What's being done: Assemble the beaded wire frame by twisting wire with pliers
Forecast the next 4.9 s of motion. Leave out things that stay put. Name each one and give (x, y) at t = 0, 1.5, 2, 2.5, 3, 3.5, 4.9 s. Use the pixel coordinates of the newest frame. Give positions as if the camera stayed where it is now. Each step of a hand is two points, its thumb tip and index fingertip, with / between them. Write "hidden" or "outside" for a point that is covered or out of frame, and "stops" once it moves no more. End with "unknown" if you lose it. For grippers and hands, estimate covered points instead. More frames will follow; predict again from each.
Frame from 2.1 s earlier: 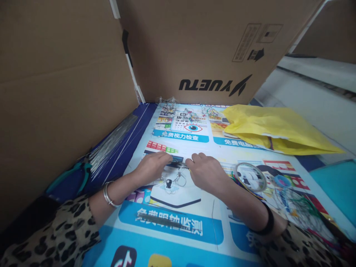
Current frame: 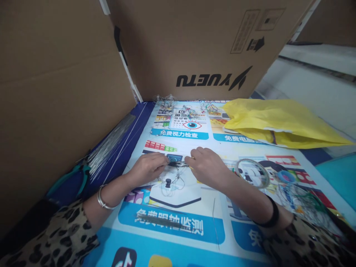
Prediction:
yellow-handled pliers: (188, 165) (187, 165) (195, 164) (198, 166) (196, 166) (187, 166) (197, 176)
right hand: (194, 163)/(191, 164) (193, 166)/(189, 164) (199, 165)/(195, 163) (203, 168)/(197, 165) (201, 167)/(195, 164) (192, 165)/(187, 162) (203, 177)/(197, 173)

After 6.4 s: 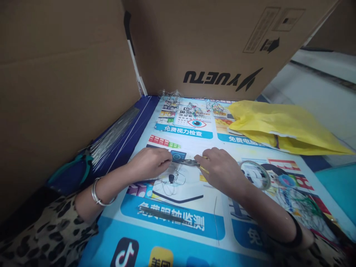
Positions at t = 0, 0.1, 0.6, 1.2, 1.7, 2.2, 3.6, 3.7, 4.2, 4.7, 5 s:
yellow-handled pliers: (198, 165) (198, 167) (197, 172) (193, 169) (204, 164) (202, 169) (202, 167) (202, 166) (200, 171) (195, 172) (197, 171)
left hand: (168, 162)/(168, 164) (167, 161)/(167, 163) (164, 160)/(165, 164) (166, 159)/(168, 164) (169, 162)/(170, 166) (169, 163)/(170, 166) (170, 165)/(172, 168) (170, 163)/(171, 166) (172, 163)/(172, 167) (174, 162)/(173, 166) (175, 162)/(174, 166)
right hand: (202, 165)/(197, 161) (202, 169)/(196, 164) (201, 174)/(197, 171) (196, 168)/(194, 168) (204, 168)/(202, 163) (201, 172)/(201, 171) (200, 170)/(198, 168) (201, 169)/(199, 167) (200, 173)/(199, 166) stops

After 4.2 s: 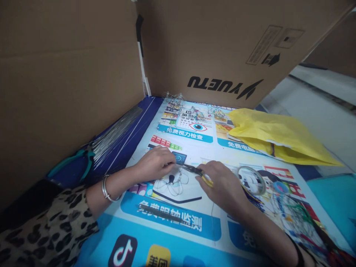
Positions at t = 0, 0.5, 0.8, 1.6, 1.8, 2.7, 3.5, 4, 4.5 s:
yellow-handled pliers: (200, 174) (195, 174) (197, 174) (196, 171) (196, 171) (201, 174) (197, 171) (205, 164) (204, 160)
beaded wire frame: (176, 178) (176, 179) (178, 179) (179, 177) (180, 177) (178, 178) (178, 177) (175, 169) (171, 167)
left hand: (174, 164)/(173, 167) (176, 163)/(174, 167) (176, 163)/(175, 166) (176, 161)/(175, 164) (176, 161)/(175, 164) (175, 161)/(175, 165) (176, 162)/(176, 165) (171, 152)/(177, 148) (170, 150)/(173, 151)
right hand: (200, 175)/(199, 168) (198, 175)/(194, 168) (199, 176)/(196, 169) (198, 173)/(196, 171) (199, 174)/(196, 172) (203, 175)/(201, 173) (201, 172)/(197, 172) (200, 168)/(203, 161) (191, 159)/(191, 153)

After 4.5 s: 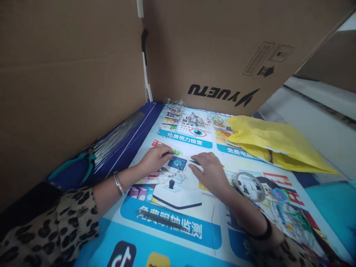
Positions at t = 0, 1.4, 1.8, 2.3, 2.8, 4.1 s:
beaded wire frame: (171, 171) (174, 167) (175, 164) (180, 169) (177, 170) (172, 168)
left hand: (171, 155)/(174, 156) (172, 154)/(176, 158) (171, 150)/(175, 148) (185, 181)/(190, 164) (162, 151)/(168, 146) (173, 177)/(169, 160)
right hand: (191, 164)/(191, 158) (181, 156)/(179, 157) (185, 154)/(182, 151) (207, 170)/(205, 158) (204, 166)/(202, 156) (178, 164)/(176, 152)

